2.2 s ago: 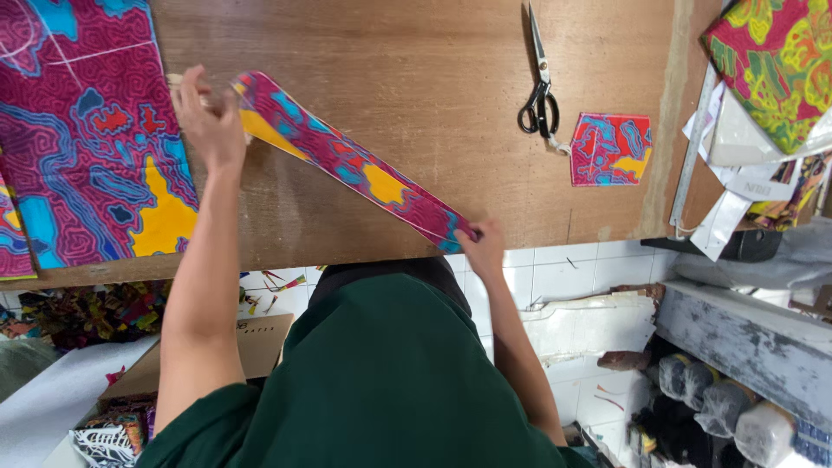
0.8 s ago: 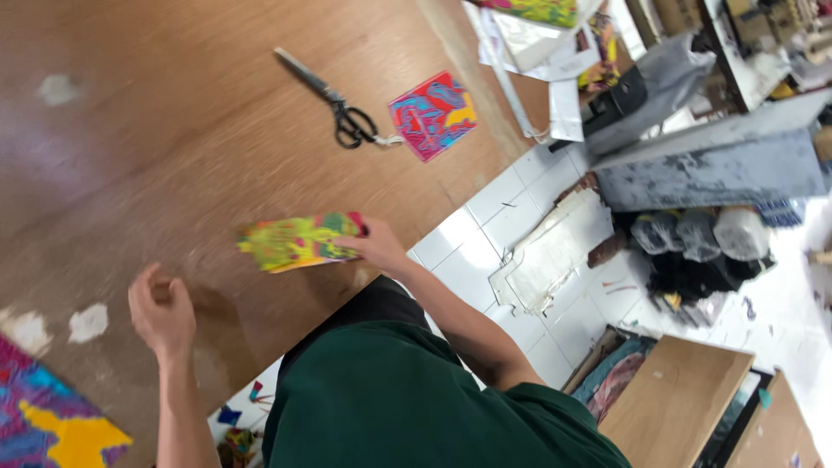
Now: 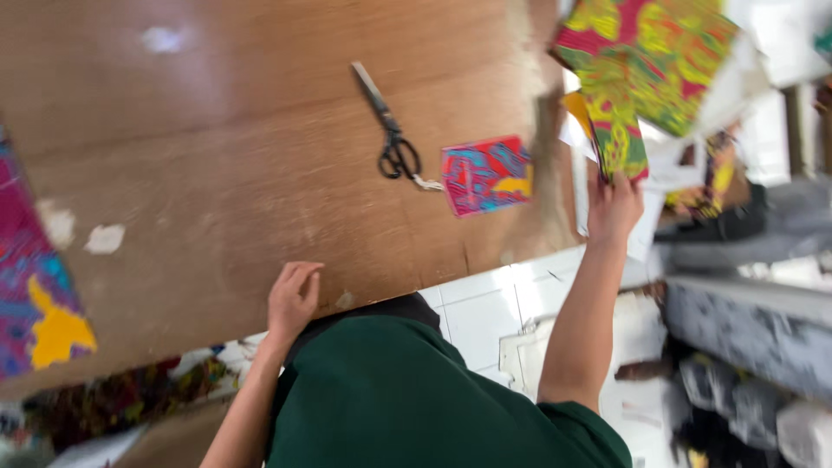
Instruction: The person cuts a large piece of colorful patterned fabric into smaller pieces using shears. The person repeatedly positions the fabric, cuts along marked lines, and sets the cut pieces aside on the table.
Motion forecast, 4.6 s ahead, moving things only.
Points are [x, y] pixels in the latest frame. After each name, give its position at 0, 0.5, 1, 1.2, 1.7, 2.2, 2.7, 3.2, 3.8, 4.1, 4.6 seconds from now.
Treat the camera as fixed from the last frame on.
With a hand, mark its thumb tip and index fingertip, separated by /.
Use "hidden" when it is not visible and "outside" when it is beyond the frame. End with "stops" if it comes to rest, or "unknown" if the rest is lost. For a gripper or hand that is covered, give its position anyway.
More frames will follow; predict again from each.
narrow folded patterned fabric piece: [611, 124] [444, 316] stops
black-handled shears: [389, 127] [389, 127] [343, 132] [353, 146] [327, 179] [318, 277] [304, 417] [281, 427] [229, 450] outside outside
long magenta fabric panel with chalk lines: [33, 279] [33, 279] [33, 279] outside outside [45, 363] [134, 378] [125, 384] [117, 400] [116, 409] [104, 409]
left hand: [315, 276]/[319, 267] [287, 307]/[290, 298] [108, 305]/[102, 298] [60, 270]/[38, 255] [97, 297]/[59, 282] [202, 442]/[186, 434] [226, 431]/[196, 427] [237, 427]/[190, 432] [249, 432]/[188, 441] [249, 437]/[187, 447] [246, 435]/[180, 449]
right hand: [616, 174]/[620, 170] [419, 172]/[432, 147] [349, 187]/[345, 160] [352, 184]/[355, 165] [324, 201]/[334, 186] [333, 293]/[350, 295] [329, 421]/[346, 413] [312, 427]/[330, 421] [273, 436]/[291, 430] [247, 448]/[272, 439] [208, 453]/[237, 441]

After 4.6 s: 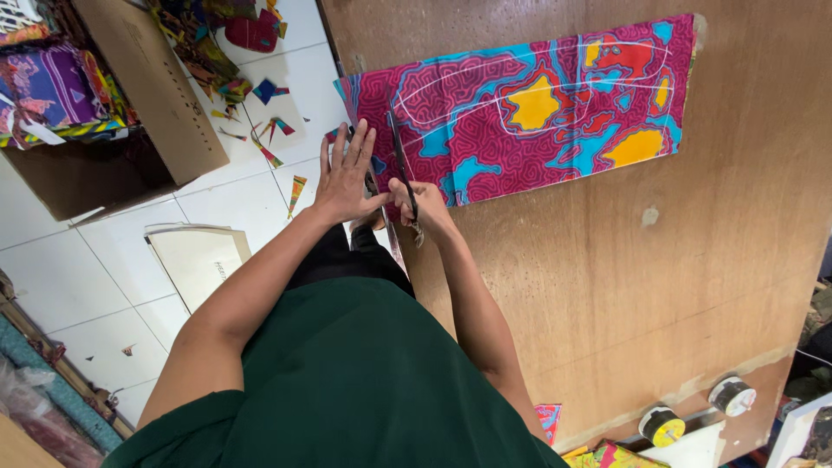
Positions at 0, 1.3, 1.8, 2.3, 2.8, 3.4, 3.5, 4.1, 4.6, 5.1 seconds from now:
black-handled shears: [402, 172] [607, 332] [711, 353] [711, 353] [711, 353] [711, 353] [711, 353] [653, 318] [636, 317] [538, 289]
long magenta fabric panel with chalk lines: [517, 114] [713, 84] [713, 84] [713, 84] [713, 84] [713, 84] [713, 84] [652, 42] [646, 115] [639, 140]
rectangular magenta fabric offcut: hidden [431, 148] [644, 221] [581, 261] [594, 290] [554, 254] [600, 286] [669, 329] stops
left hand: [389, 202]/[370, 131] [407, 110]/[417, 104] [637, 133]/[640, 154] [575, 215]/[572, 209] [578, 203]/[598, 207] [545, 169]/[562, 174] [541, 161]/[553, 162] [517, 96]/[542, 74] [528, 176]/[552, 152] [509, 174]/[537, 159]
right hand: [393, 182]/[399, 205] [569, 317]/[572, 342] [605, 274]/[618, 243] [586, 264]/[582, 256] [590, 301]/[597, 299] [574, 289]/[590, 285] [604, 319]/[622, 319] [544, 297]/[563, 302] [545, 310]/[546, 314] [464, 298]/[448, 299]

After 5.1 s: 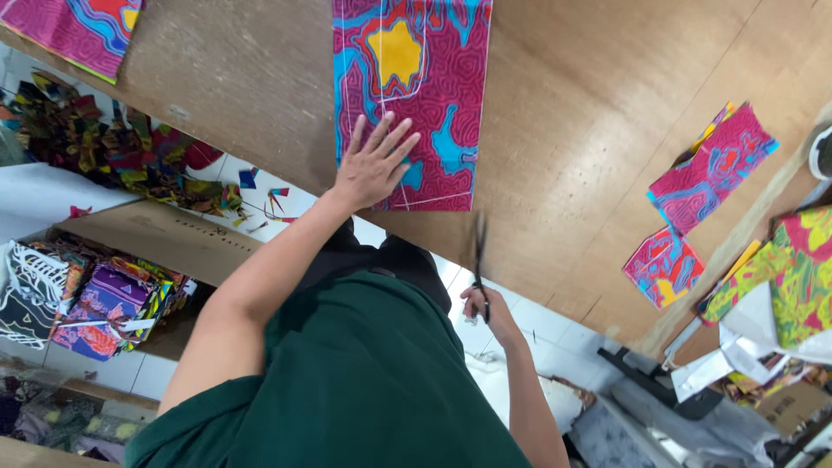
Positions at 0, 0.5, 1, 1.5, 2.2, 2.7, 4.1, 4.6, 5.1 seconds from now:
black-handled shears: [478, 266] [422, 252] [404, 246] [391, 228] [377, 197] [371, 162] [337, 38] [340, 18] [328, 28]
long magenta fabric panel with chalk lines: [411, 85] [423, 110] [428, 122] [428, 120] [433, 118] [440, 110] [444, 87] stops
thin fabric trimming: hidden hidden hidden hidden hidden hidden [361, 169] [295, 106] outside
left hand: [406, 167]/[415, 134] [377, 204]/[379, 181] [370, 210]/[380, 224] [373, 213]/[379, 220] [372, 217]/[377, 223] [370, 217]/[375, 224] [362, 218]/[363, 227] [230, 142]/[237, 147] outside
right hand: [473, 287]/[465, 296] [423, 283]/[426, 291] [406, 274]/[415, 287] [393, 261]/[402, 276] [382, 230]/[388, 250] [376, 198]/[379, 220] [352, 96]/[358, 131] [366, 103]/[369, 135] [356, 140]/[356, 157]

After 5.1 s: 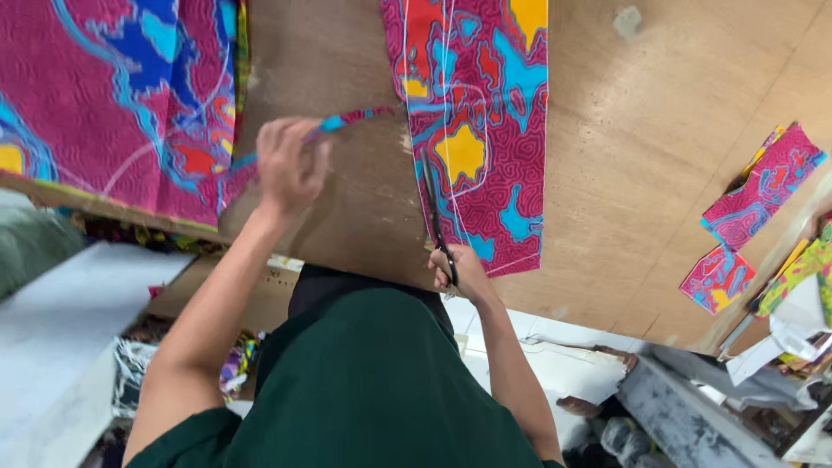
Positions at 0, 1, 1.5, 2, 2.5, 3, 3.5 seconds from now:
black-handled shears: [435, 224] [417, 148] [416, 106] [410, 82] [411, 56] [415, 20] [434, 71]
long magenta fabric panel with chalk lines: [478, 124] [472, 136] [475, 139] [474, 136] [478, 130] [482, 132] [487, 138]
thin fabric trimming: [325, 126] [346, 124] stops
left hand: [321, 146]/[314, 126] [405, 14]/outside [402, 13]/outside [396, 10]/outside [390, 9]/outside [391, 13]/outside [404, 14]/outside
right hand: [433, 252]/[434, 266] [410, 171]/[410, 195] [409, 135]/[408, 163] [401, 103]/[399, 135] [399, 72]/[396, 108] [405, 40]/[399, 82] [417, 107]/[414, 138]

